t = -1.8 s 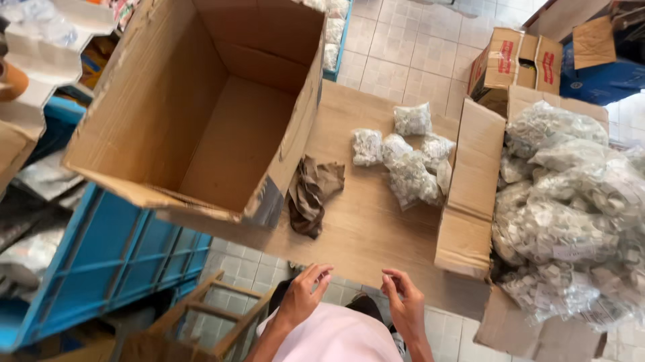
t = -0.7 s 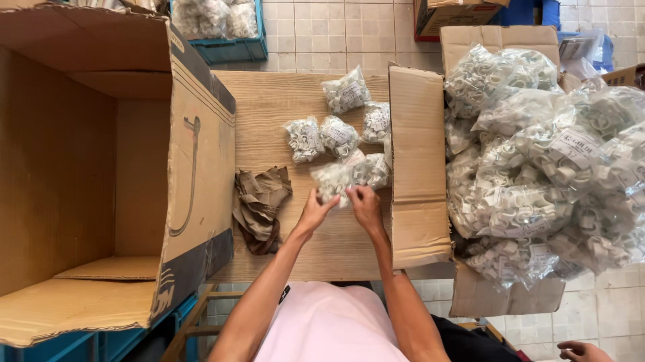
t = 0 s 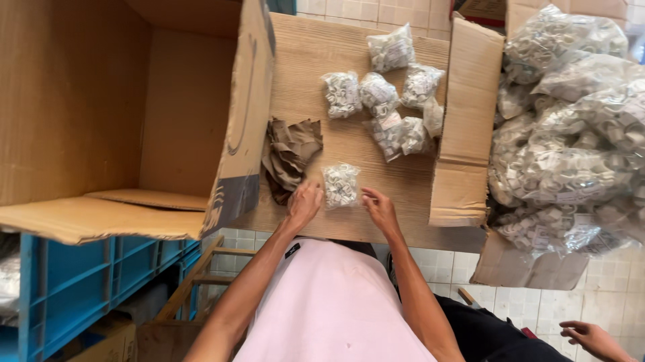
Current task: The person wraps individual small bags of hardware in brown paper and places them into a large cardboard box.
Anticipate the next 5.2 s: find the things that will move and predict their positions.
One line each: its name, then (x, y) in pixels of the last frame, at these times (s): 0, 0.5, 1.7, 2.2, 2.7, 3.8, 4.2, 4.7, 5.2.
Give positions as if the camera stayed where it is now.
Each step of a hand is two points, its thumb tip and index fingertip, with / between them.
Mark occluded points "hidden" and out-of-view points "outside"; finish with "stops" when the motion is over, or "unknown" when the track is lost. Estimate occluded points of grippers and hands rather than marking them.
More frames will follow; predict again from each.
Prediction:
small clear bag of white clips: (341, 185) (341, 185) (334, 181) (336, 195) (333, 184) (328, 180) (317, 166) (321, 171) (325, 172)
crumpled brown cloth-like sheet: (291, 156) (294, 157) (355, 168) (349, 178) (382, 185) (371, 195) (340, 186) (345, 182) (352, 178)
left hand: (324, 191)/(318, 186) (299, 174)/(293, 157) (343, 202)/(333, 175) (337, 201)/(329, 192) (318, 190)/(320, 173) (320, 192)/(327, 171) (312, 193)/(315, 175) (314, 192)/(317, 169) (314, 194)/(319, 168)
right hand: (363, 197)/(363, 188) (351, 205)/(360, 191) (350, 198)/(349, 174) (358, 203)/(344, 183) (381, 186)/(389, 183) (373, 206)/(360, 189) (336, 214)/(327, 189) (349, 197)/(342, 175) (351, 187)/(343, 160)

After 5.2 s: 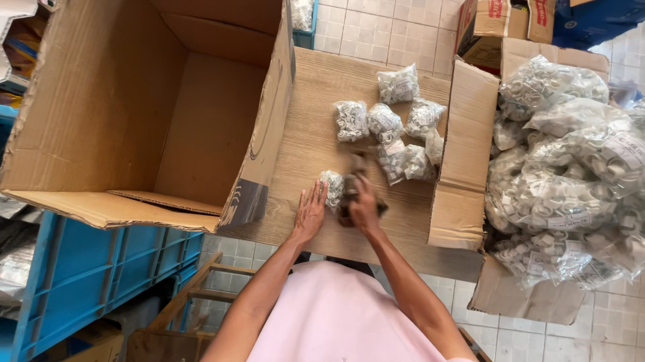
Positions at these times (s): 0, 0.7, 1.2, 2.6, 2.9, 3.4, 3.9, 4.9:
small clear bag of white clips: (332, 189) (329, 195) (332, 193) (331, 196) (330, 197) (337, 191) (335, 193) (338, 202)
crumpled brown cloth-like sheet: (357, 196) (365, 198) (366, 201) (365, 205) (361, 205) (372, 205) (376, 207) (362, 198)
left hand: (320, 208)/(326, 183) (317, 199)/(332, 183) (325, 209)/(330, 182) (318, 207)/(326, 180) (319, 208)/(325, 179) (330, 198)/(337, 185) (326, 192)/(318, 179) (330, 203)/(341, 182)
right hand: (355, 204)/(350, 177) (364, 213)/(349, 189) (362, 213)/(355, 192) (347, 206)/(347, 194) (348, 215)/(345, 195) (367, 198)/(373, 184) (369, 205)/(372, 188) (351, 207)/(344, 187)

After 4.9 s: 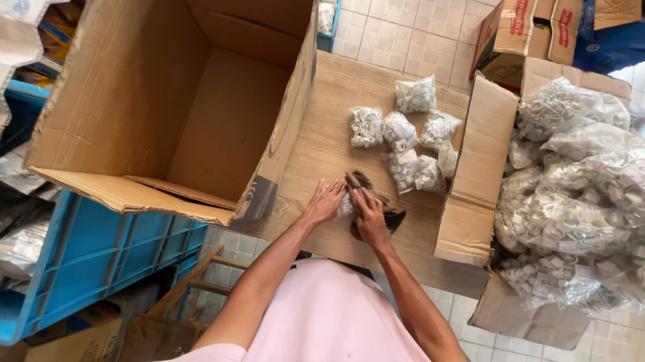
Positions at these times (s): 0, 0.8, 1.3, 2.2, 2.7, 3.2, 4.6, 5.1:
small clear bag of white clips: (345, 205) (347, 197) (351, 197) (346, 191) (336, 186) hidden (344, 195) (348, 196)
crumpled brown cloth-like sheet: (370, 203) (376, 205) (384, 205) (375, 207) (371, 199) (370, 195) (381, 206) (389, 211)
left hand: (337, 206)/(349, 185) (345, 210)/(352, 187) (344, 212)/(352, 189) (354, 211)/(347, 185) (345, 205)/(347, 189) (341, 210)/(349, 186) (339, 207)/(350, 185) (337, 204)/(352, 189)
right hand: (358, 211)/(353, 191) (360, 202)/(368, 184) (366, 201)/(377, 196) (354, 205)/(366, 206) (345, 204)/(351, 182) (340, 198)/(355, 191) (366, 211)/(365, 196) (378, 221)/(372, 204)

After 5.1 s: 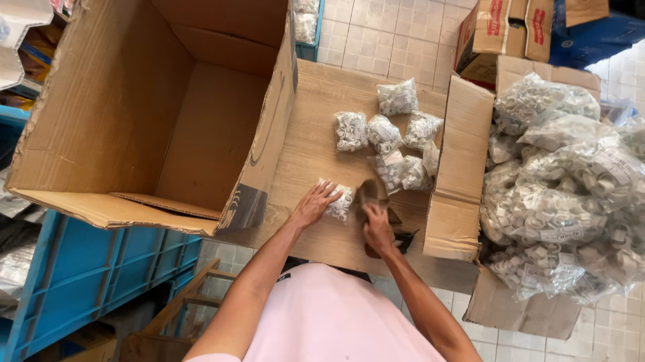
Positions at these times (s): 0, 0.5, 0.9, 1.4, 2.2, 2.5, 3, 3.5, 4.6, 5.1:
small clear bag of white clips: (338, 200) (336, 199) (331, 197) (333, 200) (332, 201) (331, 207) (343, 196) (332, 215) (210, 58) (243, 107)
crumpled brown cloth-like sheet: (379, 212) (373, 213) (359, 209) (360, 207) (362, 202) (360, 198) (382, 201) (375, 215) stops
left hand: (327, 208)/(342, 193) (331, 207)/(327, 184) (329, 213)/(326, 184) (329, 214)/(326, 184) (326, 214)/(327, 189) (325, 211)/(324, 191) (351, 215)/(327, 186) (335, 216)/(322, 222) (152, 43)/(133, 12) (218, 94)/(206, 79)
right hand: (369, 223)/(362, 206) (357, 228)/(350, 204) (347, 219)/(346, 203) (338, 208)/(340, 203) (341, 209)/(338, 194) (333, 208)/(331, 194) (369, 218)/(363, 196) (338, 211)/(344, 213) (171, 76)/(190, 21) (225, 107)/(246, 97)

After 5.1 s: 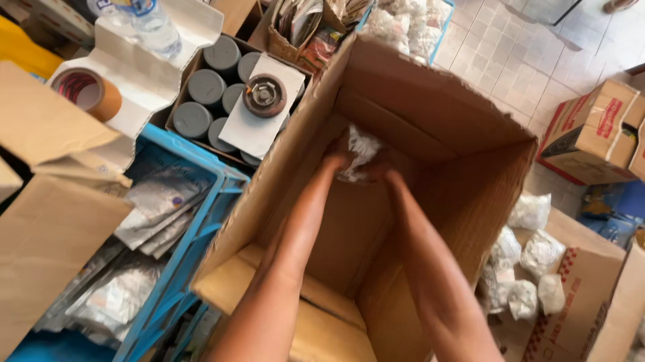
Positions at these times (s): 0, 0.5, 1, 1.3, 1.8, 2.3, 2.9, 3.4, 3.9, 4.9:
small clear bag of white clips: (360, 155) (338, 132) stops
small clear bag of white clips: (473, 227) (473, 227) (473, 227) (473, 227) (473, 227) (473, 227) (472, 258) (455, 293) (457, 307) (449, 306)
crumpled brown cloth-like sheet: (475, 321) (475, 321) (475, 321) (475, 321) (475, 321) (494, 328) (504, 334) (504, 334) (500, 333) (489, 329)
left hand: (357, 150)/(346, 128) (330, 151)/(338, 135) (329, 147)/(331, 128) (352, 157)/(353, 146) outside (475, 294)/(487, 286) (480, 277)/(482, 253) (452, 306)/(458, 286) (456, 320)/(461, 291) (444, 316)/(452, 291)
right hand: (356, 162)/(372, 151) (335, 156)/(350, 138) (353, 172)/(364, 141) (379, 171)/(388, 163) (599, 344)/(598, 309) (474, 329)/(485, 311) (478, 302)/(502, 280) (464, 308)/(470, 292) (479, 324)/(495, 308) (474, 314)/(478, 299)

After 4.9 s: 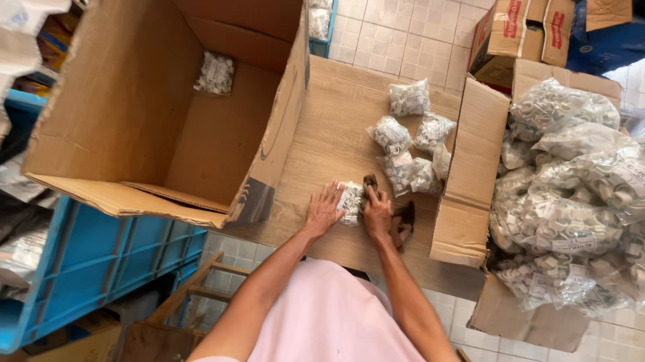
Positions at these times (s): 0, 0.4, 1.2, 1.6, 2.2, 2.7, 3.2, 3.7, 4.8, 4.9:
crumpled brown cloth-like sheet: (386, 210) (380, 219) (385, 219) (383, 216) (388, 226) (387, 224) (388, 226) (393, 228) (386, 224) (387, 224)
right hand: (370, 201)/(370, 187) (354, 214)/(348, 205) (359, 210)/(351, 189) (350, 209)/(353, 191) (361, 214)/(363, 198) (359, 213)/(359, 200) (358, 212)/(359, 202) (365, 216)/(364, 199) (357, 208)/(353, 193) (357, 201)/(359, 186)

